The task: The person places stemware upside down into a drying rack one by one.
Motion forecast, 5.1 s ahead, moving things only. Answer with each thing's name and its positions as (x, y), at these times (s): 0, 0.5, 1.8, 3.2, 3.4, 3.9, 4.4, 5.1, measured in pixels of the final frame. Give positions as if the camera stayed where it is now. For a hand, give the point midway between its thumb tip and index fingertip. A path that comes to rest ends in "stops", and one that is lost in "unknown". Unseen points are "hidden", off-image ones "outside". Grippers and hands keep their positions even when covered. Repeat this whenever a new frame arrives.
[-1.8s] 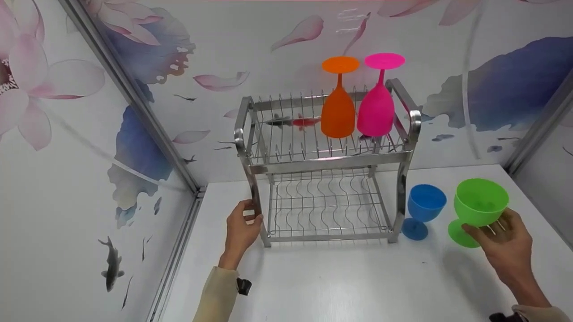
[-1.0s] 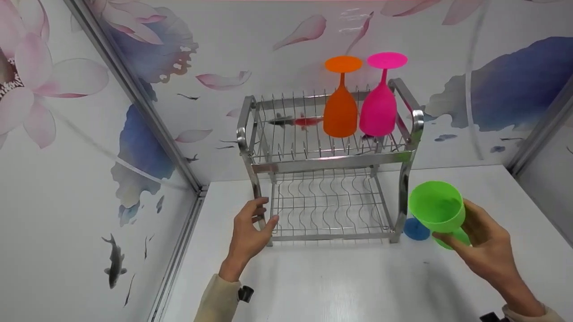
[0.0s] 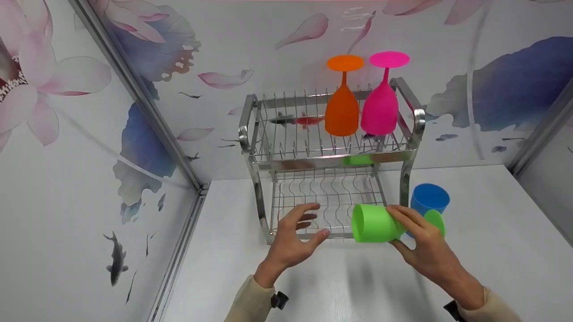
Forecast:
green plastic goblet: (385, 224) (374, 228) (368, 227) (372, 223) (372, 219) (372, 181) (358, 130) (313, 94)
left hand: (329, 219) (347, 225) (346, 227) (345, 223) (340, 218) (280, 199) (265, 200) (266, 200)
right hand: (391, 227) (379, 231) (385, 235) (381, 219) (381, 216) (383, 177) (362, 127) (310, 89)

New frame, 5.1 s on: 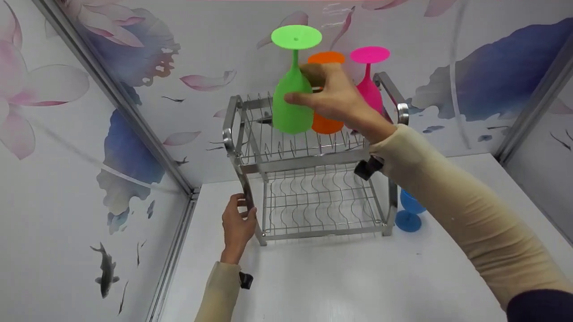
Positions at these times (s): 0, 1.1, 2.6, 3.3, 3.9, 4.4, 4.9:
green plastic goblet: (294, 93) (284, 105) (288, 106) stops
right hand: (291, 89) (284, 102) (290, 97) (321, 105) (380, 127) (420, 145) (435, 185)

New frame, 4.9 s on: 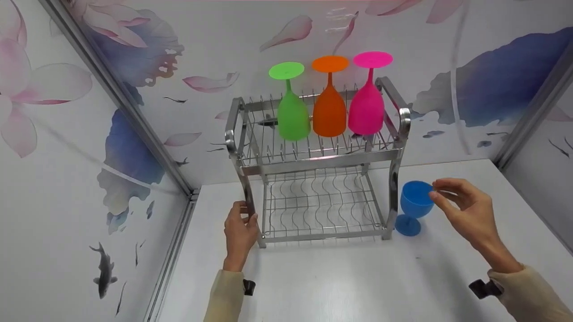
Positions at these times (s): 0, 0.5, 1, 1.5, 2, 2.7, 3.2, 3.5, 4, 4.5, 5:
blue plastic goblet: (415, 205) (415, 205) (415, 205) (411, 204) (415, 205) (424, 197) (409, 207) hidden (387, 227) (367, 229) (362, 227)
left hand: (258, 209) (258, 209) (258, 210) (258, 210) (259, 210) (255, 207) (273, 206) (287, 208) (314, 215) (338, 218) (343, 220)
right hand: (435, 190) (438, 216) (428, 212) (418, 210) (422, 207) (433, 201) (427, 204) (417, 207) (393, 217) (372, 223) (366, 225)

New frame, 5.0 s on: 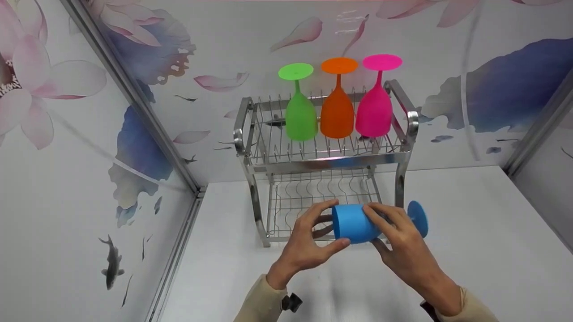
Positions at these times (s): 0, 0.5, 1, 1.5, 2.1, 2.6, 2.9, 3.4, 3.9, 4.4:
blue plastic goblet: (367, 223) (361, 215) (366, 215) (368, 217) (372, 203) (356, 181) (337, 161) (287, 120) (265, 109) (260, 108)
left hand: (348, 221) (338, 218) (343, 218) (345, 218) (305, 211) (265, 207) stops
right hand: (371, 227) (379, 224) (380, 217) (378, 211) (382, 197) (364, 174) (340, 155) (286, 116) (265, 101) (261, 103)

